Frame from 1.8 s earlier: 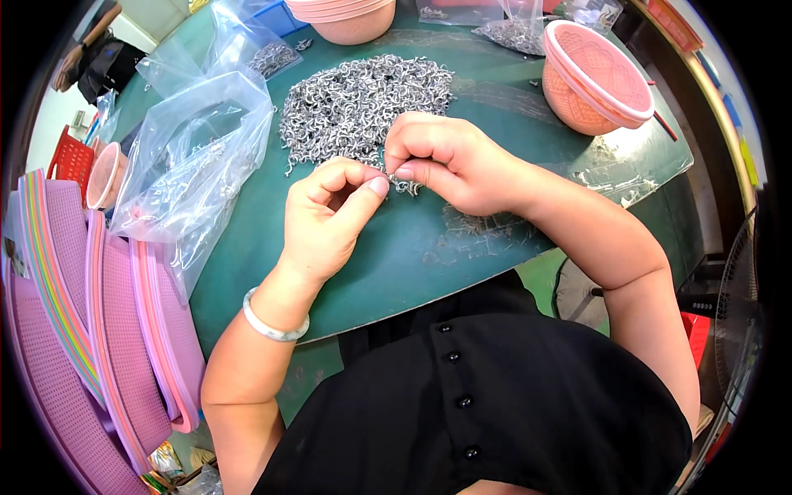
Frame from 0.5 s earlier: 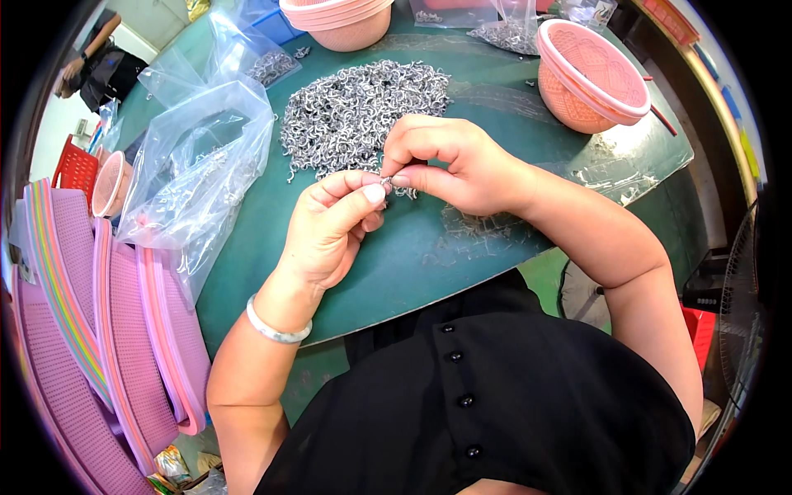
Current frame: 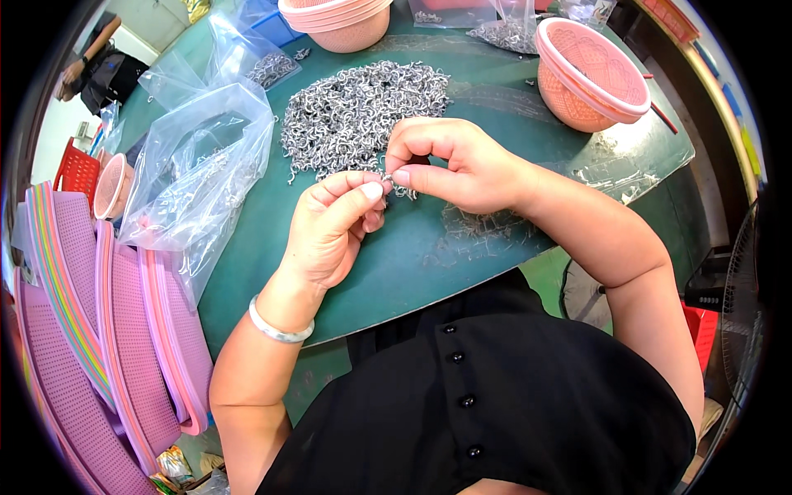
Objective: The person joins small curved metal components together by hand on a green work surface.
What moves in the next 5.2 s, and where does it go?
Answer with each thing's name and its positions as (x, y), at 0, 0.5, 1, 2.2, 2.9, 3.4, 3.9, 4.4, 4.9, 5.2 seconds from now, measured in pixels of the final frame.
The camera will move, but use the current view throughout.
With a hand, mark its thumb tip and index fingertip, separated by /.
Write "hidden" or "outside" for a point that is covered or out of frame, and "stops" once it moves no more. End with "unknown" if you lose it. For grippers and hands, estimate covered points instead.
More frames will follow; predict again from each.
left hand: (373, 186)/(381, 181) (377, 186)/(383, 183) (373, 187)/(382, 191) (367, 178)/(378, 183) (347, 173)/(357, 178) (349, 177)/(356, 183) (349, 200)/(354, 195) (357, 205)/(360, 198) (382, 220)/(384, 212) (375, 195)/(375, 193)
right hand: (402, 178)/(402, 175) (401, 179)/(399, 178) (401, 184)/(400, 185) (398, 189)/(391, 177) (394, 205)/(391, 198) (394, 209)/(393, 204) (394, 212)/(388, 204) (398, 209)/(392, 203) (410, 191)/(401, 192) (401, 196)/(389, 182)

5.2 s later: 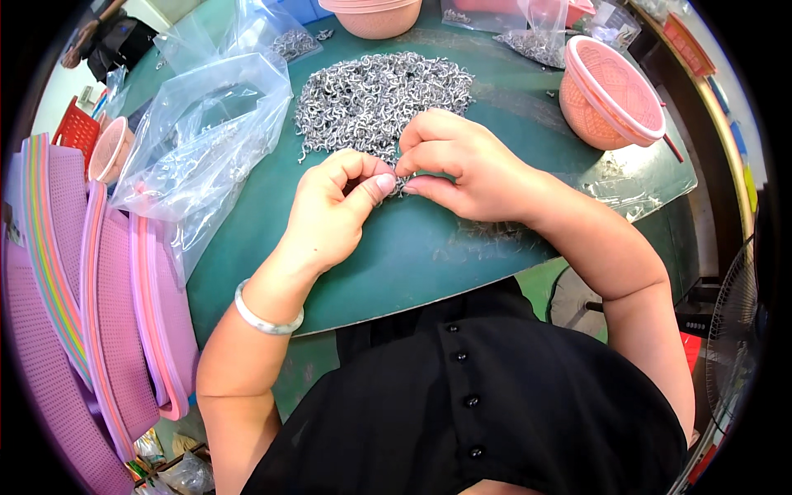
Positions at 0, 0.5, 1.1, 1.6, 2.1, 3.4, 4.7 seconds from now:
right hand: (418, 187)/(408, 171) (415, 168)/(407, 160) (412, 174)/(407, 163) stops

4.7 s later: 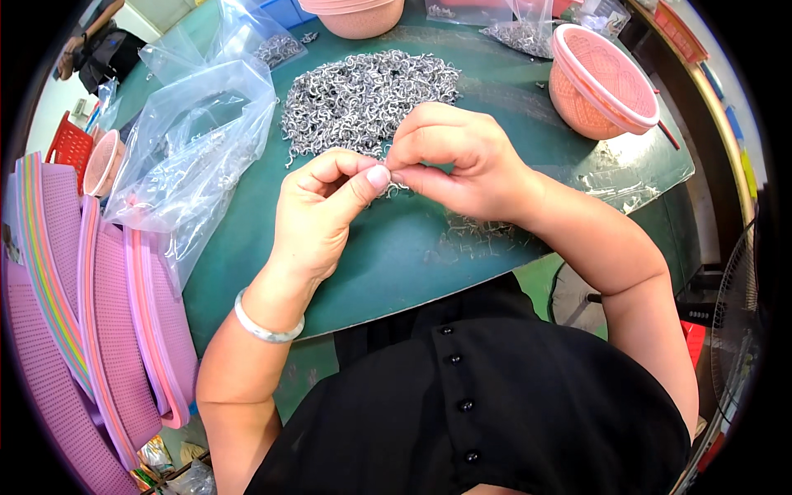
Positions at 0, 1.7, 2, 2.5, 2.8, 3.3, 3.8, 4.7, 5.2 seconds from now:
right hand: (404, 175)/(397, 164) (404, 163)/(406, 162) (399, 161)/(402, 161) (400, 159)/(403, 162) (400, 160)/(395, 158) (399, 164)/(399, 165) (398, 167)/(399, 167) (395, 164)/(393, 167) (395, 158)/(392, 162)

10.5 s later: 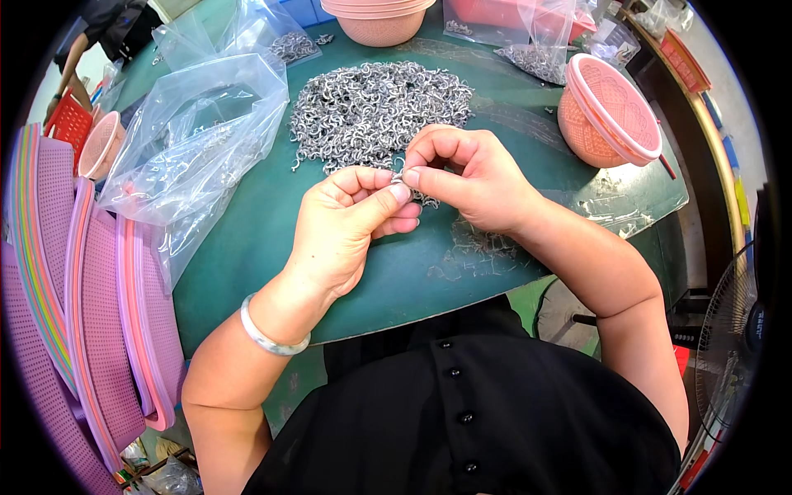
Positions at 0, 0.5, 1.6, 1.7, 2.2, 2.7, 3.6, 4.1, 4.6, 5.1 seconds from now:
left hand: (400, 186)/(396, 180) (399, 188)/(392, 173) (401, 192)/(388, 164) stops

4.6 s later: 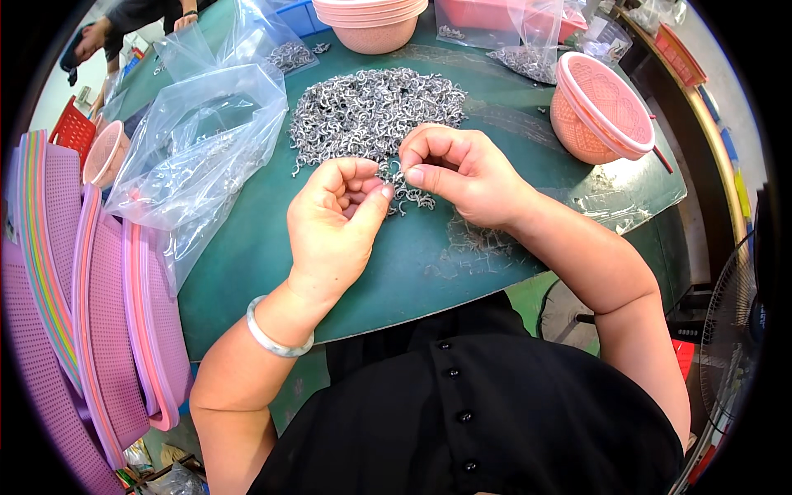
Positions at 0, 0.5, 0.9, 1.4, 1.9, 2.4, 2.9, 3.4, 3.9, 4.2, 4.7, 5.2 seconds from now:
small curved metal component: hidden hidden hidden hidden hidden (421, 204) (412, 195) (412, 192) (409, 184) stops
left hand: (392, 190)/(377, 166) (396, 127)/(394, 117) (583, 57)/(575, 48) (378, 135)/(398, 151) (370, 146)/(397, 164) (365, 170)/(382, 178) (407, 203)/(400, 196) (391, 188)/(389, 192) (382, 191)/(398, 182) (390, 194)/(412, 192) (393, 179)/(409, 198) (387, 182)/(401, 193)
right hand: (407, 175)/(410, 175) (411, 160)/(409, 156) (416, 130)/(416, 127) (421, 145)/(421, 143) (417, 159)/(413, 153) (436, 204)/(433, 193) (429, 200)/(423, 186) (424, 193)/(420, 181) (420, 178)/(411, 157) (421, 172)/(409, 148) (415, 177)/(401, 153) (423, 182)/(405, 158)

